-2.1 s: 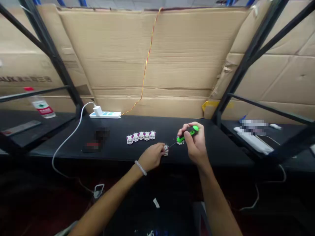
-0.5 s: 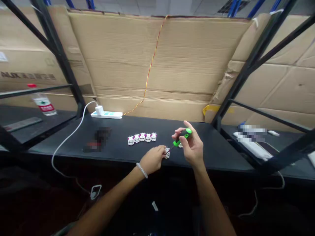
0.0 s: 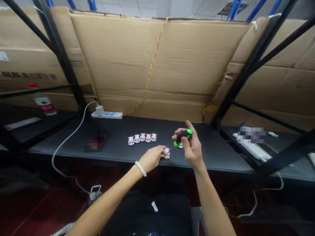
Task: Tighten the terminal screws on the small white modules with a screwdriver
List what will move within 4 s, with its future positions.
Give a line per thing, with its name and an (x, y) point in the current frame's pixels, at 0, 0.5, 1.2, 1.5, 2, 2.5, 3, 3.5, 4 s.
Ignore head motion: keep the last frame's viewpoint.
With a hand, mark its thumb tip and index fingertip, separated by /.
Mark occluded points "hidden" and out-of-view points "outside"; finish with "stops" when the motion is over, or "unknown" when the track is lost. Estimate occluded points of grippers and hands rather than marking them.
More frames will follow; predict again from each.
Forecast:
green and black screwdriver: (182, 138) (180, 139) (176, 137) (174, 136) (174, 136) (172, 135) stops
right hand: (183, 137)/(186, 122) (176, 139)/(181, 127) (172, 140)/(176, 125) (168, 138)/(172, 125) (173, 135)/(172, 124) (173, 134)/(170, 122) (170, 137)/(168, 126) (174, 136)/(169, 122) (173, 137)/(168, 123)

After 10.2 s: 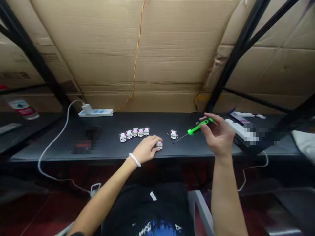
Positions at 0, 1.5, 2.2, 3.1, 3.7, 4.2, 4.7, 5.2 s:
green and black screwdriver: (198, 127) (203, 127) (198, 127) (196, 128) (192, 128) (186, 130) (176, 132) (174, 132)
left hand: (158, 148)/(163, 143) (162, 132)/(163, 134) (153, 143)/(155, 147) (154, 145)/(156, 148) (158, 148)/(161, 150) stops
right hand: (200, 125)/(203, 115) (205, 124)/(210, 114) (199, 126)/(202, 115) (197, 126)/(200, 116) (193, 128)/(195, 117) (187, 129)/(191, 114) (177, 132)/(178, 117) (176, 132)/(177, 116)

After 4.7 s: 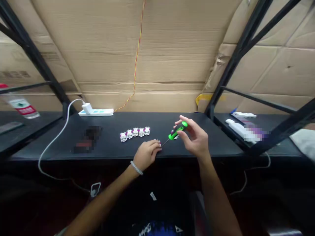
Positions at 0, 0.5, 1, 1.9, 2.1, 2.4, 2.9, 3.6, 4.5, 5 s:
green and black screwdriver: (177, 132) (175, 133) (173, 132) (165, 129) stops
right hand: (178, 132)/(180, 117) (177, 132)/(178, 116) (175, 132)/(176, 116) (164, 127)/(163, 113) (160, 126)/(162, 115) (164, 126)/(161, 114) (161, 128)/(159, 115) (161, 128)/(159, 116) (166, 126)/(161, 112) (162, 127)/(161, 113)

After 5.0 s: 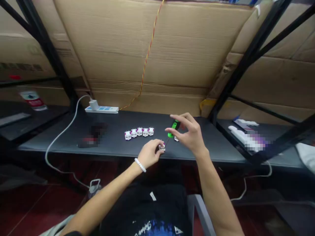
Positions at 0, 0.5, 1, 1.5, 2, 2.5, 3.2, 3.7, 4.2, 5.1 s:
green and black screwdriver: (173, 130) (172, 130) (174, 130) (174, 131) (174, 130) (173, 131) (172, 130) (173, 130) (174, 131) (213, 130)
small white and purple module: (161, 147) (162, 147) (162, 147) (162, 147) (162, 147) (162, 147) (162, 147) (161, 147) (162, 146) (158, 132)
right hand: (170, 128)/(170, 114) (173, 129)/(170, 112) (171, 129)/(170, 116) (172, 130)/(171, 116) (170, 128)/(171, 113) (169, 130)/(170, 120) (174, 129)/(170, 118) (173, 130)/(170, 120) (171, 131)/(171, 122) (214, 128)/(224, 118)

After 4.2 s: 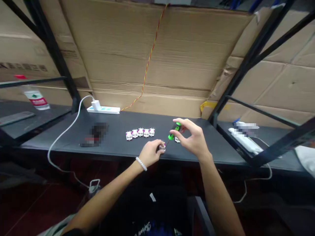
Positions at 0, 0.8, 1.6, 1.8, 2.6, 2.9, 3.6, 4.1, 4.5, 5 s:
green and black screwdriver: (174, 132) (212, 131) (221, 134) (230, 134) (230, 135) (228, 133) (233, 133) (230, 133) (200, 133) (181, 148)
small white and purple module: (162, 147) (158, 132) stops
small white and purple module: (178, 138) (178, 138) (178, 138) (178, 138) (161, 144) stops
tiny terminal screw: hidden hidden hidden (183, 139) (183, 139) (183, 139) (182, 137) (181, 136) (174, 135) (167, 140)
right hand: (172, 131)/(172, 123) (213, 129)/(224, 120) (222, 131)/(232, 122) (233, 132)/(244, 123) (231, 132)/(239, 122) (232, 129)/(241, 121) (236, 129)/(246, 121) (233, 129)/(241, 121) (193, 136)/(189, 129) (169, 144)/(167, 142)

